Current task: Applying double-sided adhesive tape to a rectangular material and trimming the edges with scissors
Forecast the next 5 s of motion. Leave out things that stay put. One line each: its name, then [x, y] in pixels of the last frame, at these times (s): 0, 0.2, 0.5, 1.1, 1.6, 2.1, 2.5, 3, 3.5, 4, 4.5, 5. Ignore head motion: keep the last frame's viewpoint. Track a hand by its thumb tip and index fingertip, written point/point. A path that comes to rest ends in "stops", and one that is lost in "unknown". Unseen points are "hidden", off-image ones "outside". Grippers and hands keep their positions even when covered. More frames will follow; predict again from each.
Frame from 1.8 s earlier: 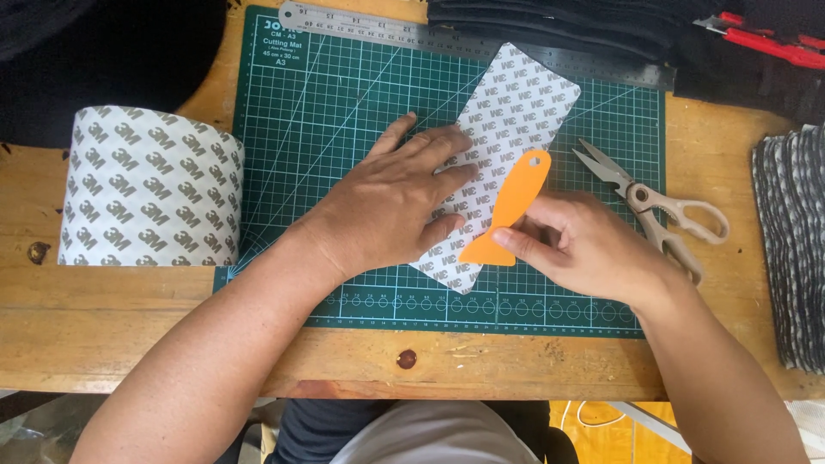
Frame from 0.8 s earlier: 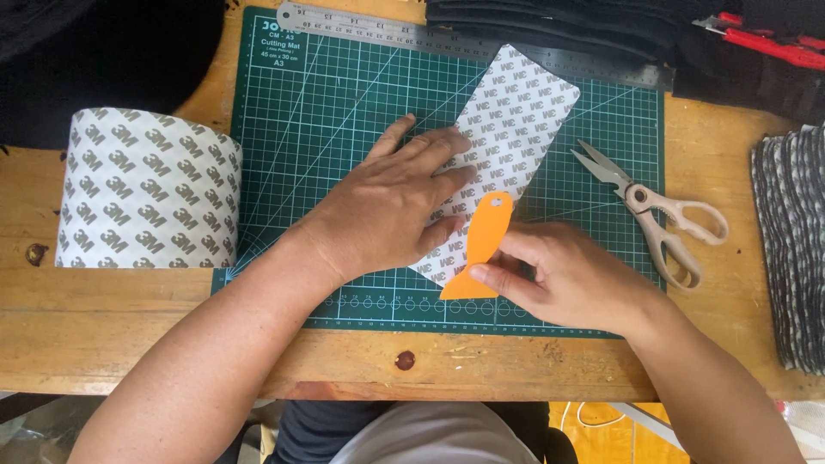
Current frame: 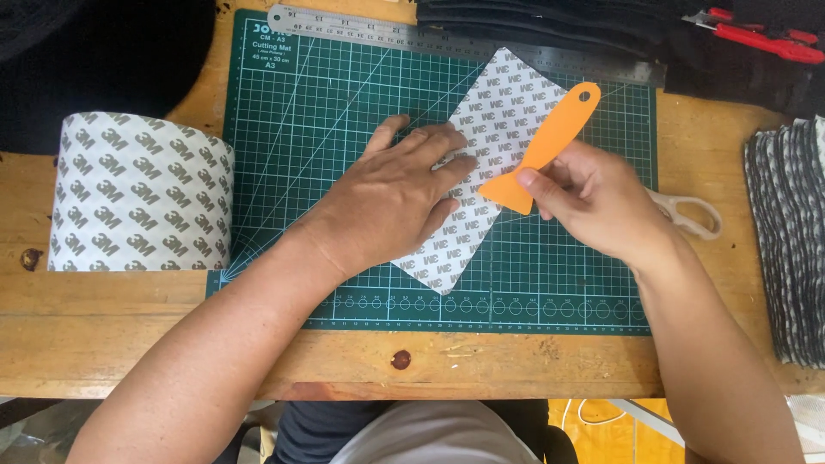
orange plastic scraper: [543, 150] [538, 155] [531, 161] [516, 179] [544, 140] [522, 148] [504, 168] [490, 188] [481, 201] [502, 194] [557, 130] [525, 149]
rectangular piece covered in 3M tape: [480, 170] [479, 171] [480, 170] [479, 171] [477, 172] [478, 172] [480, 172] [480, 173] [480, 173] [475, 175] [460, 182] [458, 182]
right hand: [523, 180]/[514, 175] [521, 186]/[508, 174] [516, 191]/[503, 183] [502, 211]/[497, 213] [526, 173]/[520, 151] [507, 185]/[502, 177] [492, 202]/[487, 199] [480, 223]/[480, 219] [474, 234]/[475, 229] [492, 239]/[478, 228] [537, 157]/[527, 148] [508, 182]/[496, 171]

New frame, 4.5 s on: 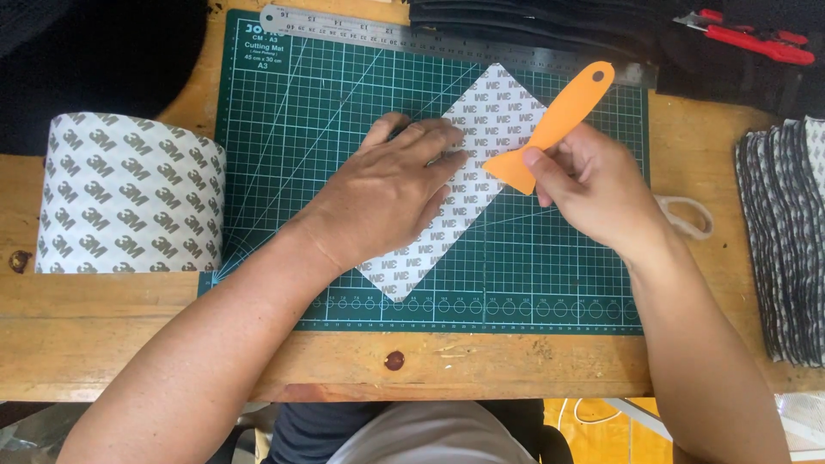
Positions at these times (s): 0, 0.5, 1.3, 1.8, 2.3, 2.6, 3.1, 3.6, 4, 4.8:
orange plastic scraper: [549, 130] [517, 149] [496, 169] [488, 179] [527, 154] [504, 155] [477, 168] [470, 178] [467, 184] [480, 170]
left hand: [446, 191]/[464, 155] [443, 192]/[463, 156] [441, 195]/[464, 157] [440, 191]/[464, 157] [442, 196]/[466, 162] [438, 201]/[470, 170] [438, 203]/[482, 174] [437, 201]/[480, 173] [434, 199]/[475, 177] [431, 208]/[489, 177]
right hand: [529, 157]/[520, 148] [501, 182]/[489, 171] [482, 200]/[480, 201] [476, 208]/[493, 220] [508, 197]/[501, 167] [492, 188]/[483, 173] [471, 202]/[486, 208] [468, 208]/[465, 203] [464, 212]/[467, 204] [476, 205]/[479, 200]

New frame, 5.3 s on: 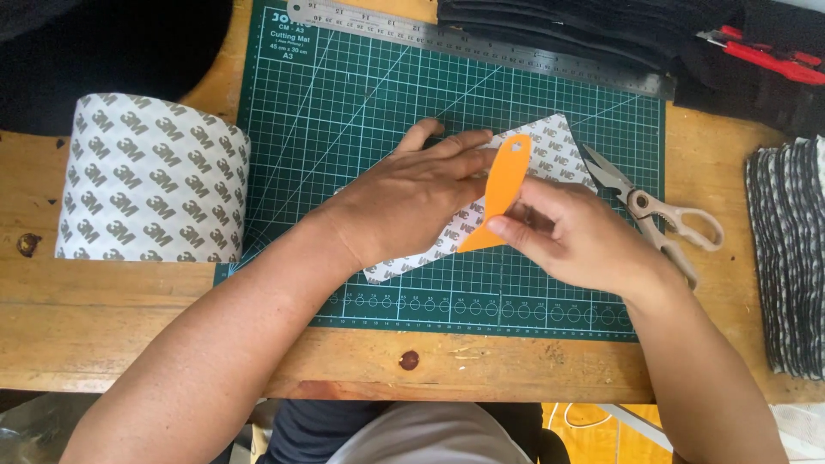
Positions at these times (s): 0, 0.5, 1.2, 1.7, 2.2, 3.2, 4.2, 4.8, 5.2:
orange plastic scraper: [499, 195] [539, 159] [596, 142] [565, 150] [554, 163] [587, 145] [489, 171] [513, 178] [536, 176]
rectangular piece covered in 3M tape: [469, 197] [459, 190] [440, 189] [441, 187] [439, 186] [435, 178] [447, 167] stops
left hand: [446, 209]/[507, 186] [439, 204]/[496, 180] [450, 212]/[465, 183] [472, 214]/[503, 185] [468, 216]/[499, 185] [479, 219]/[501, 184] [467, 197]/[483, 172] [471, 194]/[487, 171] [469, 194]/[477, 176]
right hand: [494, 229]/[484, 216] [528, 196]/[520, 183] [573, 175]/[565, 160] [548, 183]/[540, 178] [544, 195]/[536, 188] [566, 180]/[558, 156] [499, 198]/[498, 196] [523, 202]/[529, 201] [543, 207]/[544, 205]

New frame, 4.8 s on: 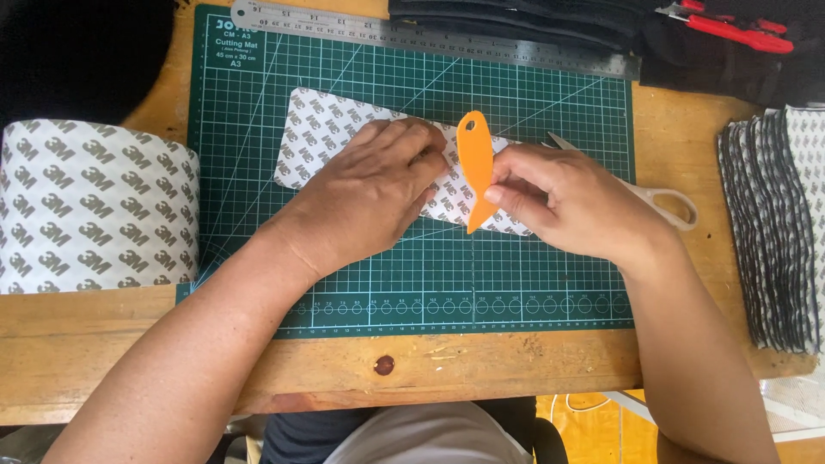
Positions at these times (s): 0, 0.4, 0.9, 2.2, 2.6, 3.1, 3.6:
orange plastic scraper: [478, 171] [503, 168] [510, 176] [551, 122] [533, 147] [521, 172] [525, 139]
rectangular piece covered in 3M tape: [410, 165] [409, 164] [409, 164] [395, 148] stops
left hand: [436, 191]/[451, 166] [434, 192]/[441, 173] [434, 193]/[441, 174] [457, 211]/[466, 165] [457, 211]/[468, 163] [455, 211]/[467, 165] [435, 179]/[466, 126]
right hand: [489, 196]/[496, 194] [511, 199]/[513, 197] [521, 204]/[524, 204] [533, 163]/[530, 153] [524, 191]/[516, 184] [518, 211]/[507, 200] [511, 191]/[520, 191]

